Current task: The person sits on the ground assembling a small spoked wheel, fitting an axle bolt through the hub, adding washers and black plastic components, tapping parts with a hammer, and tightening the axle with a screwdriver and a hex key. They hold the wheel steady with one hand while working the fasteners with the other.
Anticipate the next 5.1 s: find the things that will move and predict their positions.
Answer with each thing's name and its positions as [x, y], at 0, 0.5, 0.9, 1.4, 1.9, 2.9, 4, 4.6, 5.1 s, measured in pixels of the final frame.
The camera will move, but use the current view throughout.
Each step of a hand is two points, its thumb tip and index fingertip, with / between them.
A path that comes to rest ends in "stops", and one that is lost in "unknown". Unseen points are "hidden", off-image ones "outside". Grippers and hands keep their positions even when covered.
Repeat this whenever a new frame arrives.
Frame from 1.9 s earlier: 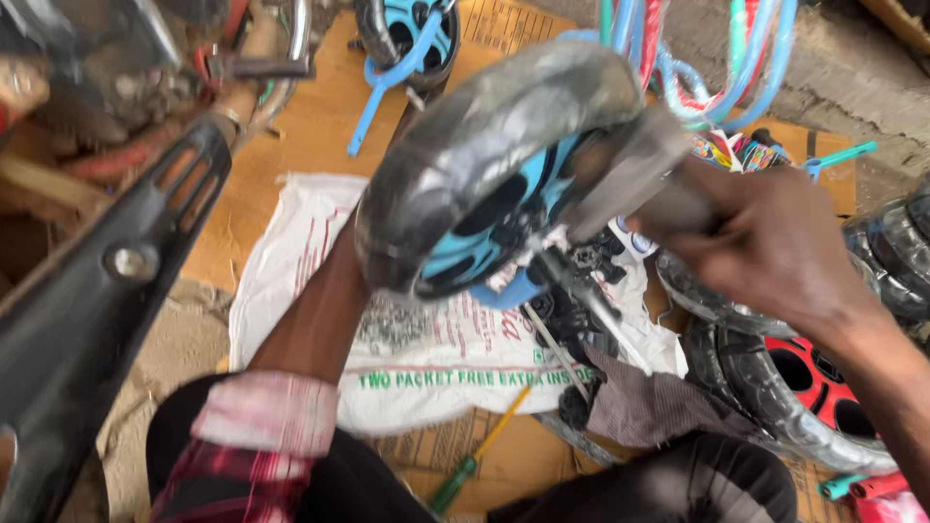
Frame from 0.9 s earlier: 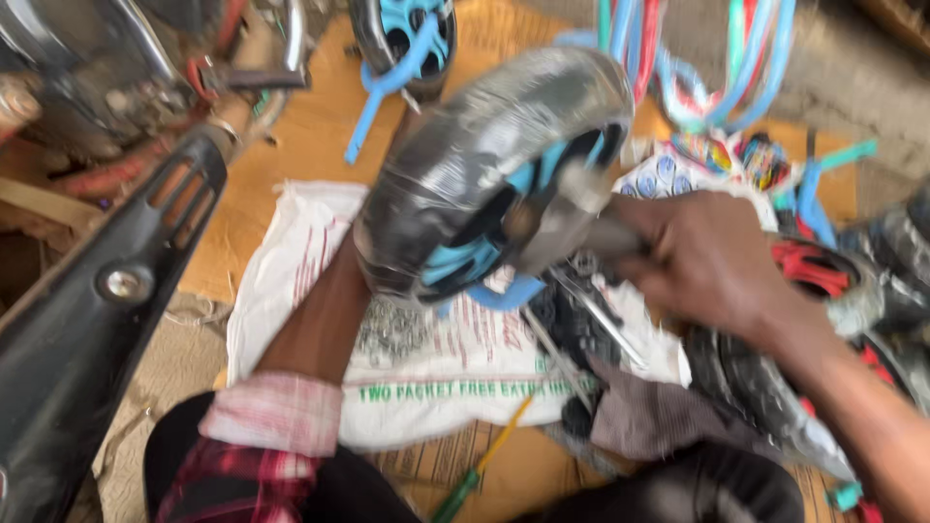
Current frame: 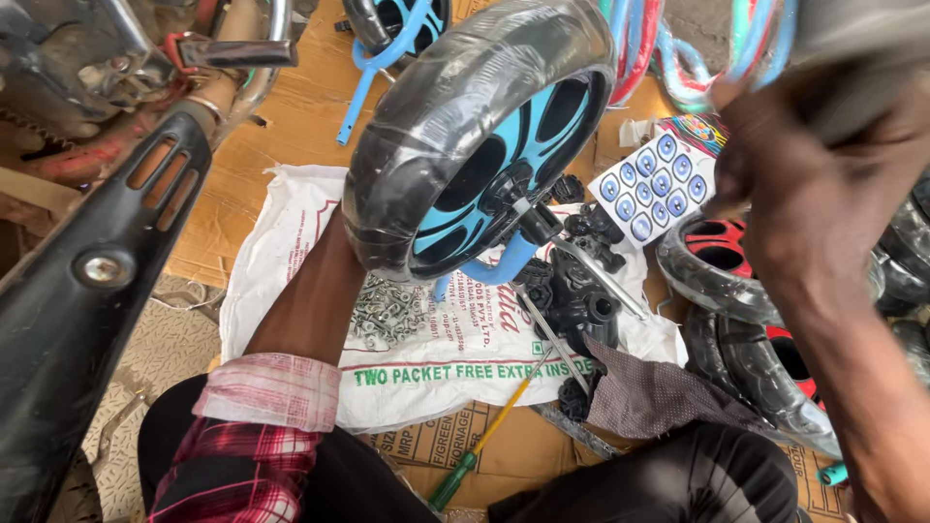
blue spoked wheel with blue fork: [487, 148] [478, 147] [512, 126] [484, 104] [492, 103] [456, 123] [429, 123] [430, 141] [467, 171]
hammer: [850, 80] [664, 209] [637, 309] [637, 325] [638, 342] stops
left hand: [429, 111]/[444, 119] [421, 110]/[432, 137] [368, 90]/[399, 121] [503, 173]/[491, 147] [525, 208]/[510, 166] [493, 186]/[488, 169] [447, 183]/[439, 161] [451, 201]/[436, 183] [482, 237]/[472, 209]
right hand: [710, 136]/[717, 158] [618, 249]/[633, 237] [619, 325]/[638, 312] [589, 295]/[585, 280] [529, 186]/[530, 179] [595, 348]/[599, 340] [410, 302]/[418, 270] [421, 269]/[421, 262] [427, 309]/[429, 291]

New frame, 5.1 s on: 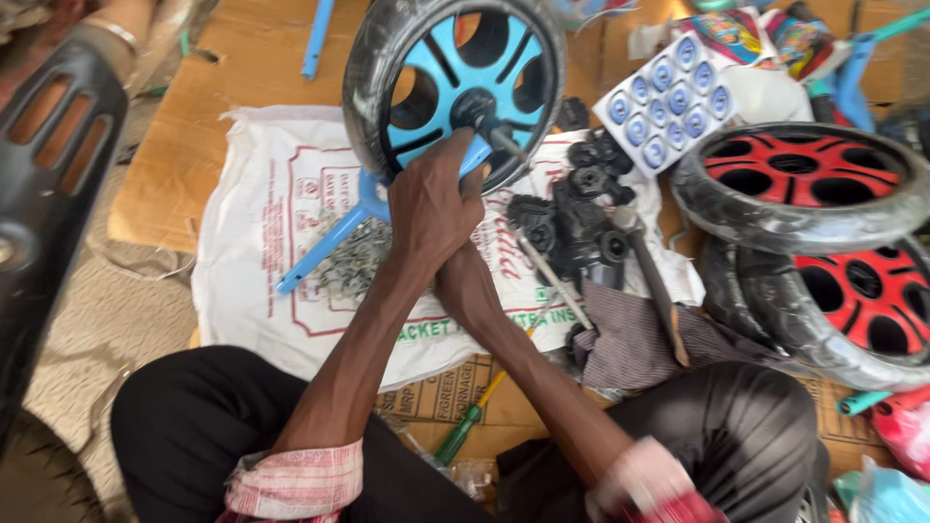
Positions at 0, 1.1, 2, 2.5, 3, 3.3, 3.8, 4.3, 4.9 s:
blue spoked wheel with blue fork: [459, 90] [450, 102] [460, 86] [463, 105] [471, 117] stops
yellow and green screwdriver: [488, 391] [488, 391] [488, 391] [488, 391] [523, 372] [525, 358] [533, 358] [540, 368] [535, 358]
small silver screw: hidden hidden hidden hidden hidden [549, 232] [569, 243] [588, 257] [570, 227]
left hand: [481, 169]/[468, 136] [483, 166]/[466, 116] [477, 159]/[462, 117] [487, 176]/[473, 136] [493, 189]/[471, 161] [554, 253]/[550, 243] [569, 266]/[572, 260] [588, 275]/[591, 269] [567, 262]/[568, 262]
right hand: [427, 255]/[427, 236] [527, 332]/[536, 327] [489, 176]/[485, 202] [516, 279]/[527, 282] [531, 322]/[527, 339] [541, 307]/[532, 297] [592, 232]/[584, 221] [594, 245]/[587, 245] [573, 240]/[564, 208]

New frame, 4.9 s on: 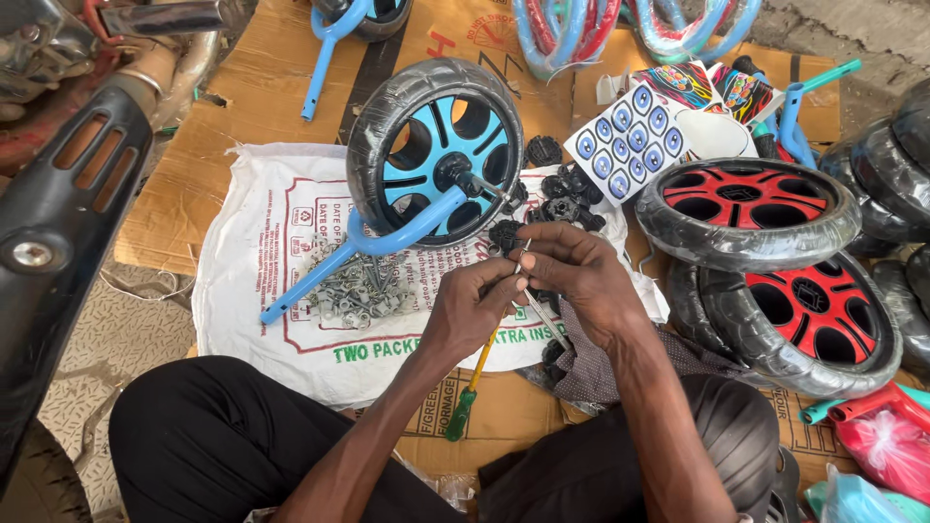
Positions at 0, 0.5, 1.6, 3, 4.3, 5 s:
blue spoked wheel with blue fork: [439, 157] [439, 157] [434, 150] [437, 149] [438, 140] [439, 138]
yellow and green screwdriver: [484, 356] [509, 324] [536, 301] [528, 286] [531, 266] [544, 272]
small silver screw: [525, 250] [510, 230] [470, 208] stops
left hand: [523, 281]/[526, 282] [518, 263]/[525, 265] [475, 205]/[453, 193] [476, 205]/[454, 194] [490, 199]/[448, 199] [491, 199]/[450, 201]
right hand: [525, 260]/[519, 233] [519, 374]/[522, 332] [561, 360]/[568, 320] [560, 345]/[565, 304] [574, 330]/[576, 288] [575, 335]/[587, 305]

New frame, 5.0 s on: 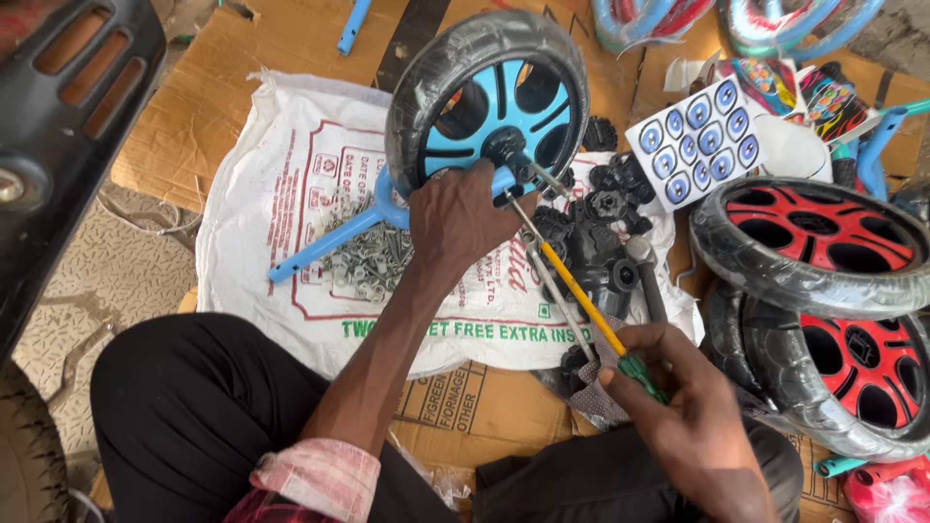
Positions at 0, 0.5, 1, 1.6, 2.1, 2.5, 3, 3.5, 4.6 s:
right hand: [605, 374]/[623, 340] [607, 358]/[623, 329] [620, 363]/[632, 332] [635, 348]/[613, 349] [610, 362]/[622, 330] [637, 348]/[618, 347] [614, 362]/[624, 329] [648, 339]/[630, 349] [627, 365]/[636, 330]

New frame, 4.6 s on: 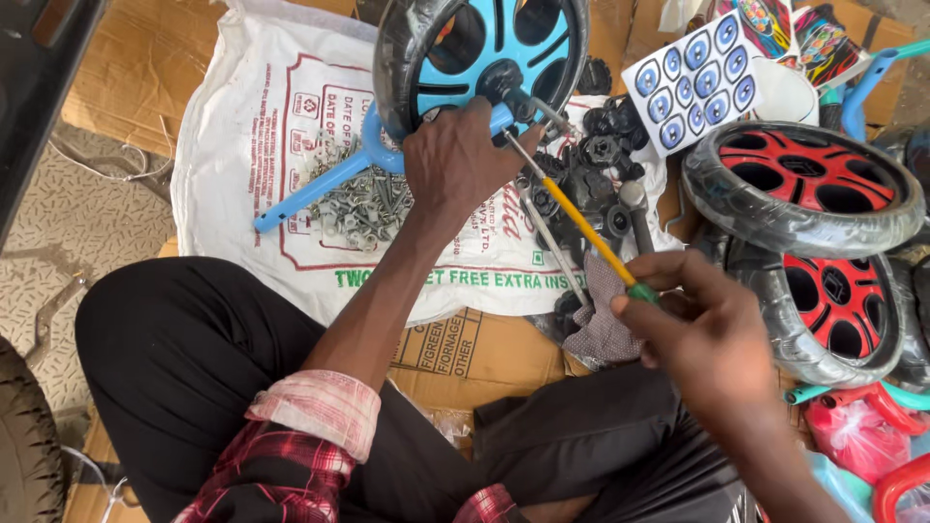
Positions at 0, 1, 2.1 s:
right hand: [625, 304]/[635, 270] [623, 297]/[638, 267] [639, 278]/[626, 280]

